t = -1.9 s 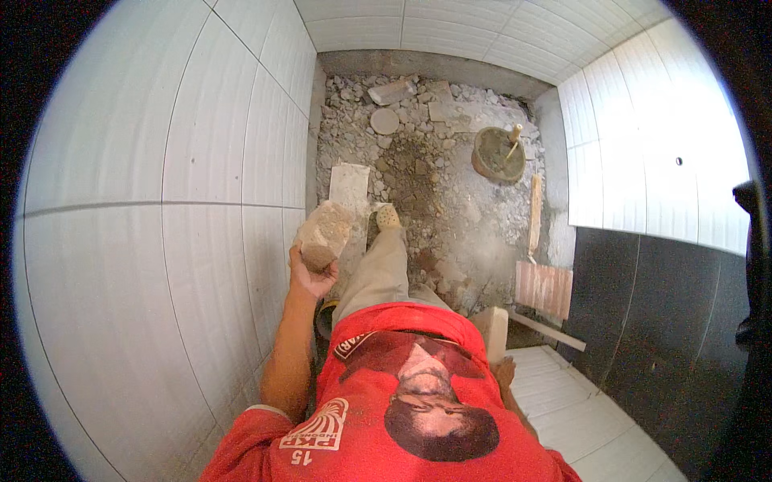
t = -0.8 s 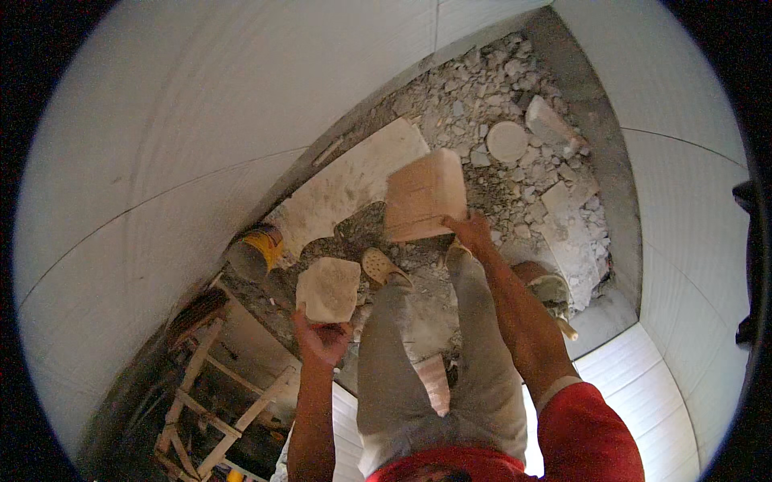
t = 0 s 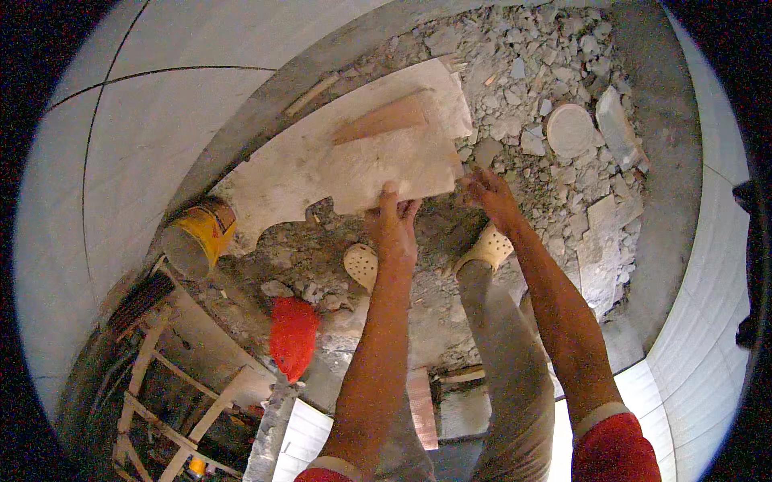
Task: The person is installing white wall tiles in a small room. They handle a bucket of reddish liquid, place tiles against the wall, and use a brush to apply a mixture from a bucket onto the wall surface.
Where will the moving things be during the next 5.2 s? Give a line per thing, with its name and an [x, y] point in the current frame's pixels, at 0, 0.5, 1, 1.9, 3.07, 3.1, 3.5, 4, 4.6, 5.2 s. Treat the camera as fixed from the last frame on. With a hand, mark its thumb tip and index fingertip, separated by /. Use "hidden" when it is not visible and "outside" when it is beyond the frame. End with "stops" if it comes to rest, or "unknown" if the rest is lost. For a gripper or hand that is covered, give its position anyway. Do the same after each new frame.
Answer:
left hand: [385, 186]/[385, 180] [385, 210]/[381, 211] [131, 479]/[124, 452] unknown
right hand: [468, 182]/[468, 172] [481, 219]/[480, 204] [625, 244]/[633, 214] unknown

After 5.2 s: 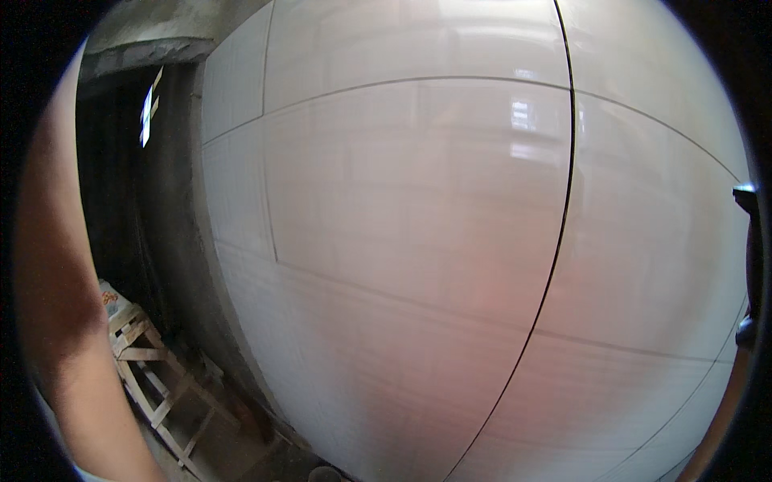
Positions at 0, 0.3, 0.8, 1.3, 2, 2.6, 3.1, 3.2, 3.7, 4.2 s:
orange bucket with white rim: outside [414, 145] hidden outside outside outside outside outside outside outside
right hand: outside [626, 49]/[580, 27] outside outside outside outside outside outside outside outside

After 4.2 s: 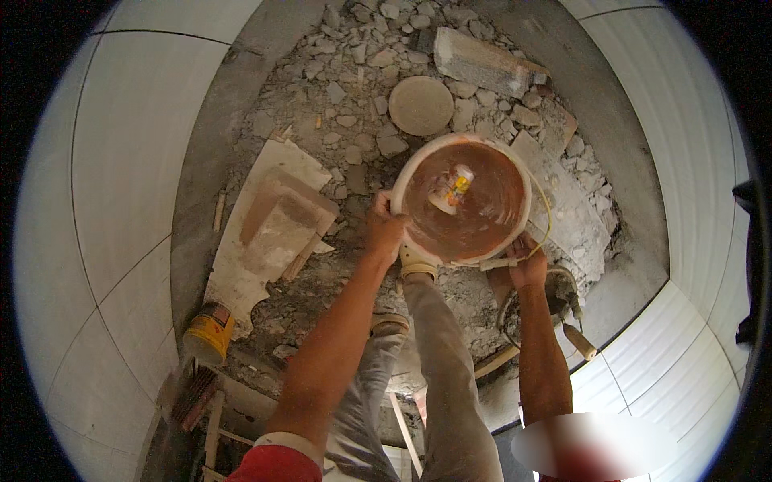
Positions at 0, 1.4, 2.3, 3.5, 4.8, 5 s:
left hand: [410, 216]/[401, 199] [180, 442]/[168, 429] unknown
right hand: [528, 235]/[518, 227] [489, 245]/[484, 235] unknown

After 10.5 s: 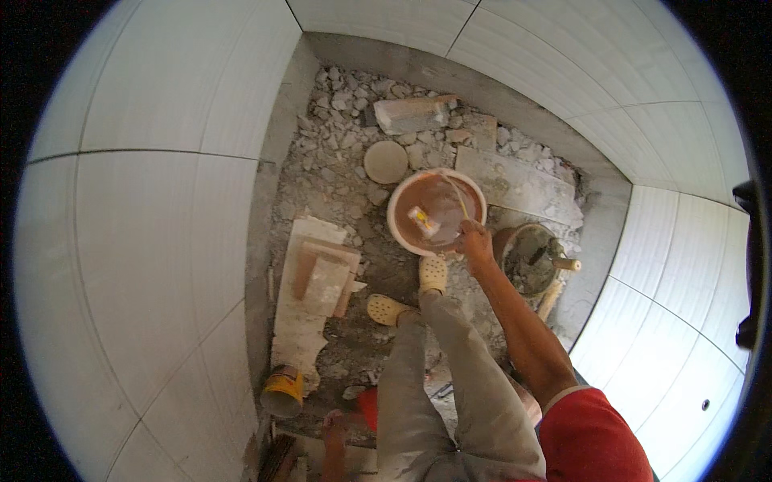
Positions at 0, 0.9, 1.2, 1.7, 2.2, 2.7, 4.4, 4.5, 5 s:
orange bucket with white rim: [437, 212] [492, 308] [498, 328] [515, 344] [530, 340] [521, 345] stops
left hand: [335, 412]/[337, 412] [271, 377]/[266, 374] [270, 344]/[264, 340] [284, 302]/[272, 294] [289, 292]/[277, 283] [316, 259]/[307, 253] [352, 105]/[356, 109] [373, 114]/[376, 119] [393, 283]/[388, 279]
right hand: [463, 219]/[458, 228] [510, 340]/[504, 345] [511, 367]/[508, 369] [524, 381]/[521, 383] [538, 378]/[535, 378] [530, 375]/[525, 373] [452, 313]/[441, 317] [450, 311]/[438, 315] [423, 271]/[412, 268]

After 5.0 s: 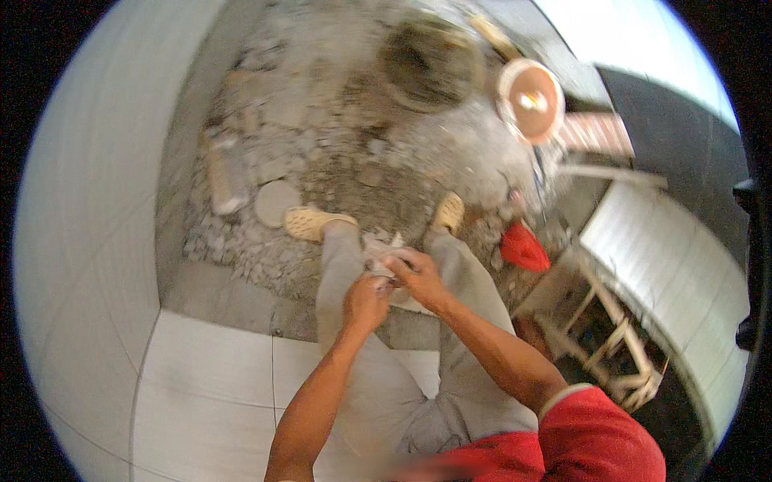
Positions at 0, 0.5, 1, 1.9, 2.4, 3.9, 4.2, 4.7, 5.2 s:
pinkish-brown tile stack: [371, 271] [371, 271] [371, 271] [371, 271] [367, 258] hidden hidden [417, 275] hidden
left hand: [392, 286]/[387, 285] [482, 261]/[476, 244] [467, 238]/[453, 233] [379, 253]/[364, 253] [366, 252]/[346, 239] [367, 209]/[356, 202] [317, 183]/[313, 185] [249, 204]/[238, 208] [230, 127]/[204, 130]
right hand: [388, 259]/[383, 258] [500, 257]/[495, 260] [515, 257]/[514, 258] [426, 304]/[427, 303] [408, 315]/[409, 315] [477, 247]/[481, 240] [511, 167]/[514, 168] [533, 95]/[541, 85] [538, 82]/[543, 71]

